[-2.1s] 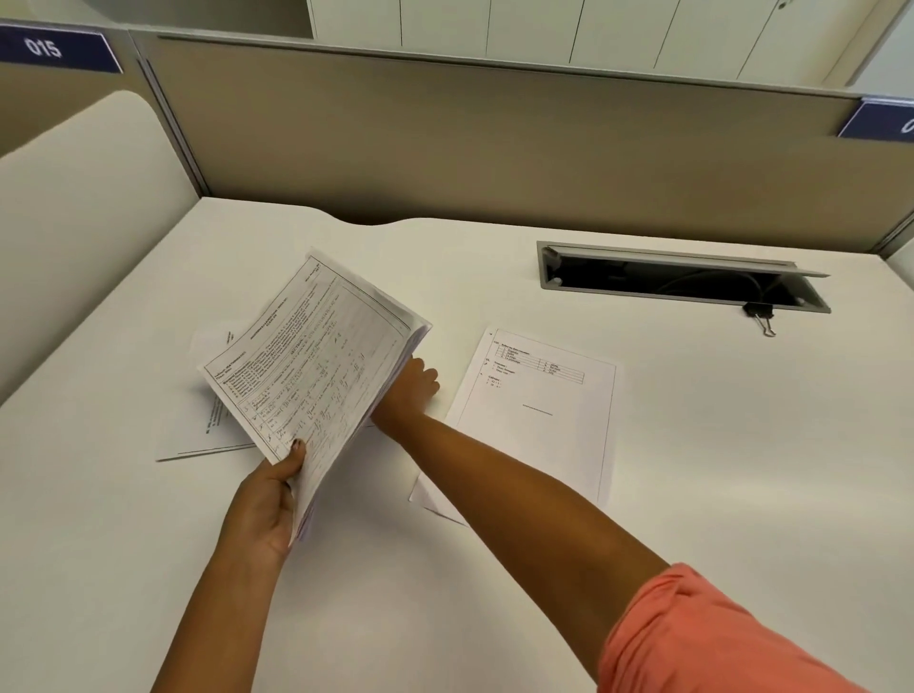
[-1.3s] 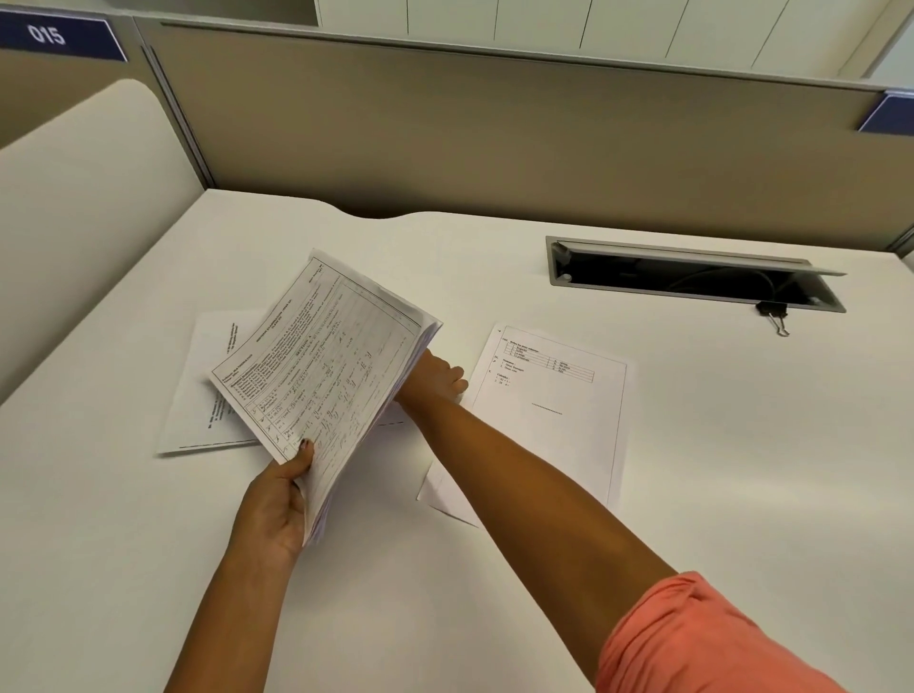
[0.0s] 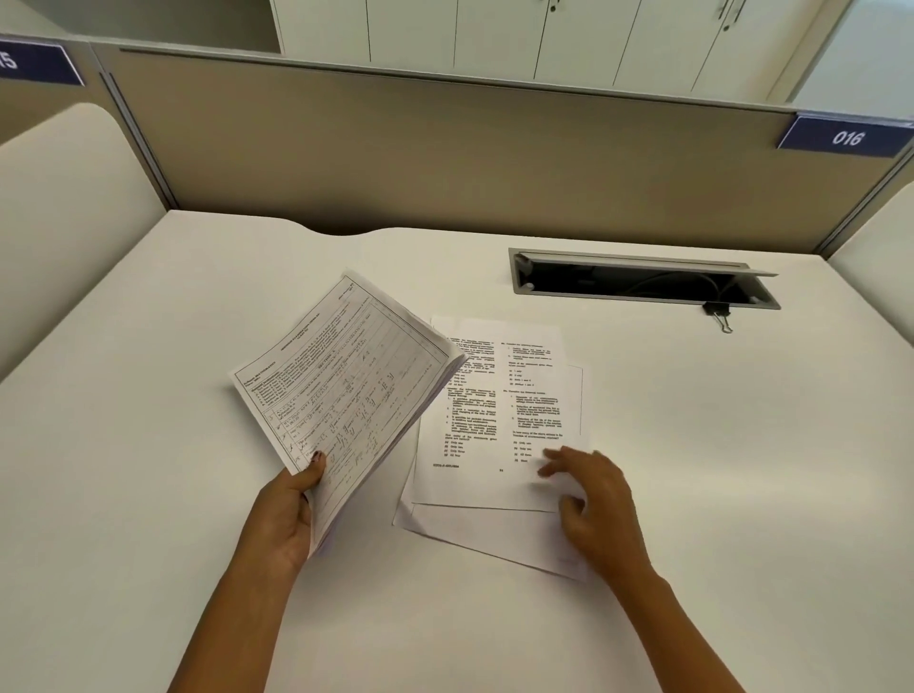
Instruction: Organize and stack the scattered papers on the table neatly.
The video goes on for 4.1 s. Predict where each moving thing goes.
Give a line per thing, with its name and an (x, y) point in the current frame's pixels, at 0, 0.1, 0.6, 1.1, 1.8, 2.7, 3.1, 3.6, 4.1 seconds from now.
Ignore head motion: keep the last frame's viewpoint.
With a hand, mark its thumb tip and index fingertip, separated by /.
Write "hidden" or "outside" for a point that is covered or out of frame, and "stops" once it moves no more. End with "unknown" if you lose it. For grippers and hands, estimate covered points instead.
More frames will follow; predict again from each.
stack of exam papers: (343, 393) (345, 394) (350, 400) (342, 406) (417, 405) (464, 372) (470, 386) (471, 364) (474, 359)
sheet with two-column text: (494, 412) (497, 412) (498, 415) (500, 419) (513, 351) hidden hidden hidden hidden
mostly blank bordered sheet: (500, 526) (500, 526) (500, 526) (504, 534) (542, 405) hidden hidden hidden hidden
left hand: (330, 453)/(331, 437) (332, 454)/(333, 438) (332, 459)/(331, 440) (325, 467)/(329, 449) (356, 442)/(356, 422) (366, 372)/(365, 352) (349, 360)/(357, 349) (374, 378)/(383, 363) (389, 425)/(389, 409)
right hand: (575, 495)/(547, 461) (577, 464)/(599, 443) (560, 457)/(598, 457) (526, 459)/(578, 443) (533, 415)/(533, 390) (544, 392)/(562, 377) (561, 393)/(570, 383) (546, 410)/(543, 404) (540, 447)/(535, 433)

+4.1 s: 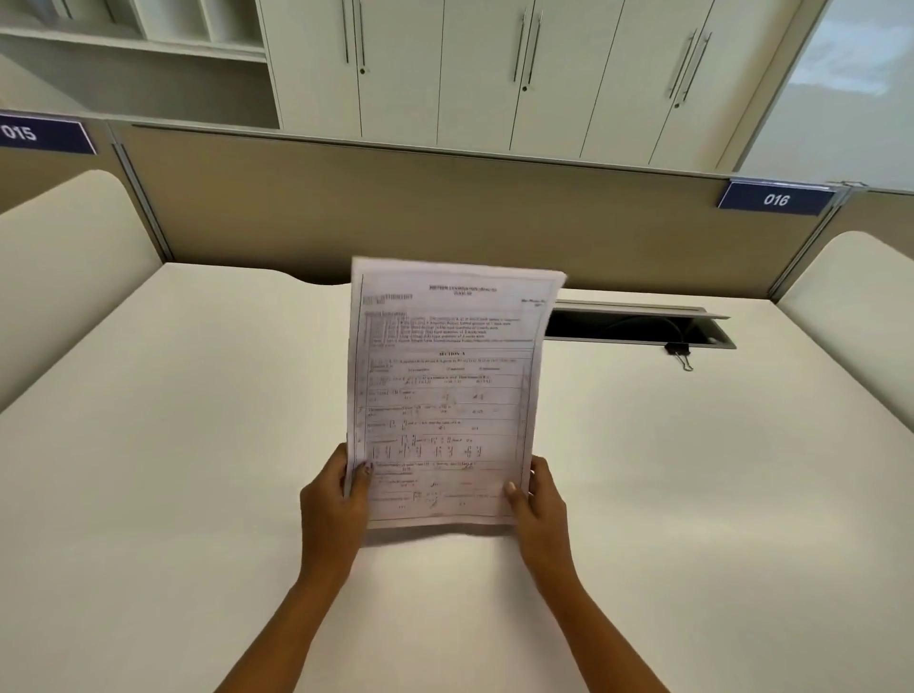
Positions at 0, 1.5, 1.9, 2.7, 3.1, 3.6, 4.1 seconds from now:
stack of exam papers: (447, 396) (455, 434) (458, 437) (470, 432) (511, 400) (495, 405) (484, 416)
left hand: (366, 459)/(366, 444) (323, 433)/(333, 426) (331, 447)/(336, 437) (375, 472)/(369, 458) (398, 460)/(339, 430) (404, 394)/(401, 386) (384, 422)/(393, 413)
right hand: (510, 479)/(505, 465) (575, 449)/(565, 446) (571, 470)/(563, 457) (541, 478)/(550, 448) (553, 440)/(557, 419) (561, 408)/(570, 393) (580, 441)/(563, 447)

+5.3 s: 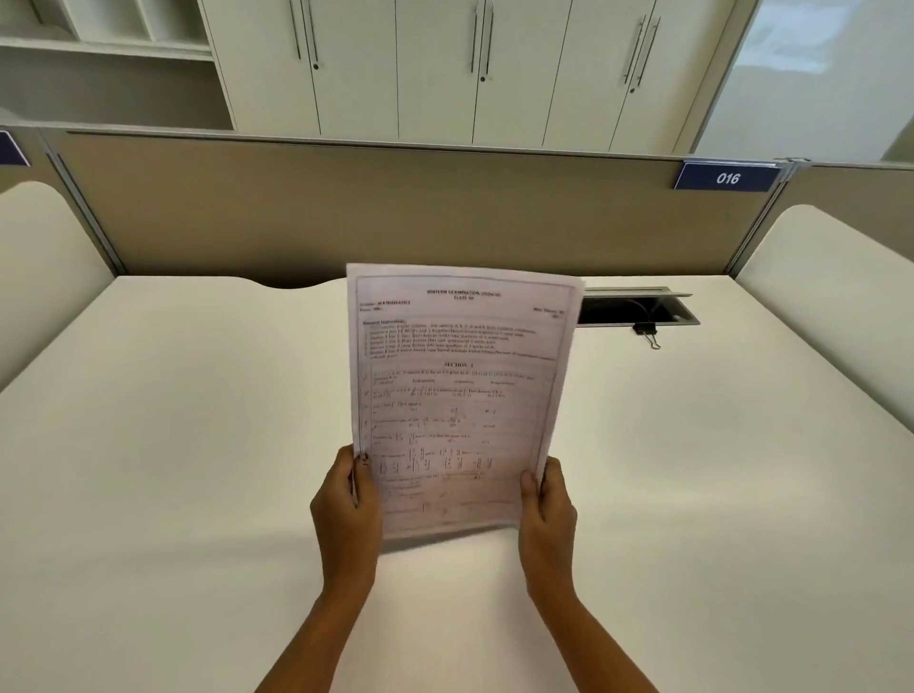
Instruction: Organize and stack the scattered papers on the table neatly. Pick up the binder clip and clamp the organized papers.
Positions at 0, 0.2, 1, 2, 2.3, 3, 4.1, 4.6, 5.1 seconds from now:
stack of exam papers: (457, 403) (447, 428) (442, 486) stops
black binder clip: (646, 332) (646, 332) (646, 332) (646, 332) (646, 332) (643, 333) (554, 411) (489, 447) (445, 438)
left hand: (363, 457)/(375, 455) (360, 461)/(371, 459) (365, 500)/(362, 486) (608, 454)/(582, 405) (626, 449)/(605, 410) (629, 446)/(609, 411) (545, 431)/(546, 426) (451, 443)/(448, 444) (402, 443)/(407, 447)
right hand: (530, 473)/(518, 468) (526, 479)/(512, 473) (537, 520)/(527, 509) (665, 423)/(649, 388) (676, 375)/(676, 348) (642, 336)/(641, 327) (552, 400)/(549, 396) (501, 426)/(473, 433) (482, 444)/(479, 434)

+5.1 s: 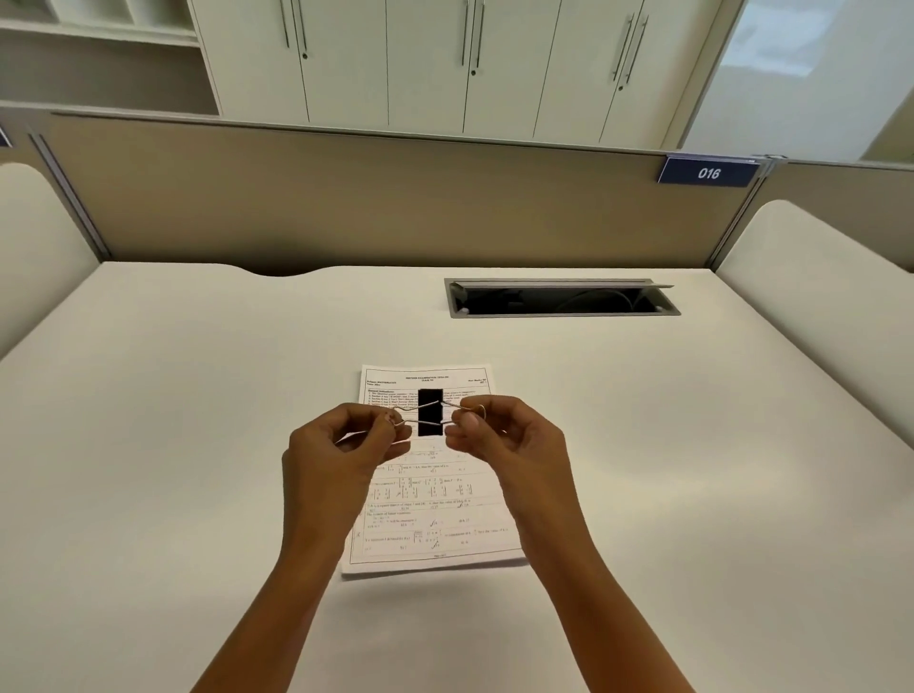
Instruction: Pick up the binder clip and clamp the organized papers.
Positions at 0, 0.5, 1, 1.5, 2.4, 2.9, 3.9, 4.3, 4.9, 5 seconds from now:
black binder clip: (430, 412) (423, 436) (401, 439) (382, 418) (397, 368) (403, 374) (400, 347) (390, 350) stops
left hand: (388, 415)/(394, 419) (401, 418)/(412, 412) (406, 439)/(405, 412) (386, 424)/(386, 405) (377, 383)/(358, 361) (392, 401)/(345, 371) (378, 383)/(378, 381) (377, 383)/(373, 377) stops
right hand: (465, 416)/(463, 407) (447, 434)/(440, 426) (422, 442)/(432, 416) (394, 428)/(401, 393) (415, 377)/(413, 356) (427, 384)/(422, 365) (426, 348)/(418, 338) (403, 341)/(392, 332) (395, 340)/(396, 303) (417, 329)/(426, 298)

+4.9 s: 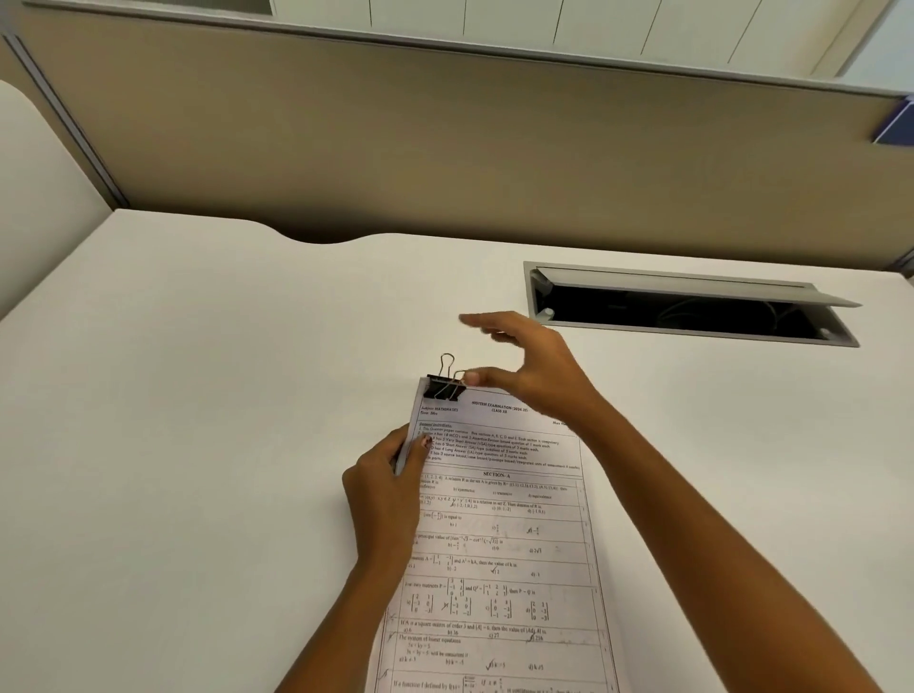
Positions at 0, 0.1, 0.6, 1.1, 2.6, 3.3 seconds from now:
stack of exam papers: (497, 543) (495, 542) (495, 534) (512, 453) (460, 305) (460, 309)
black binder clip: (444, 386) (441, 385) (412, 370) (385, 271) (426, 207) (413, 228)
left hand: (424, 435)/(424, 425) (420, 432)/(419, 425) (408, 427)/(416, 421) (379, 377)/(372, 364) (386, 323)/(389, 327) (403, 328)/(374, 306)
right hand: (461, 379)/(465, 318) (494, 365)/(510, 316) (578, 476)/(572, 465) (638, 441)/(638, 445) (522, 338)/(529, 320) (523, 346)/(547, 316)

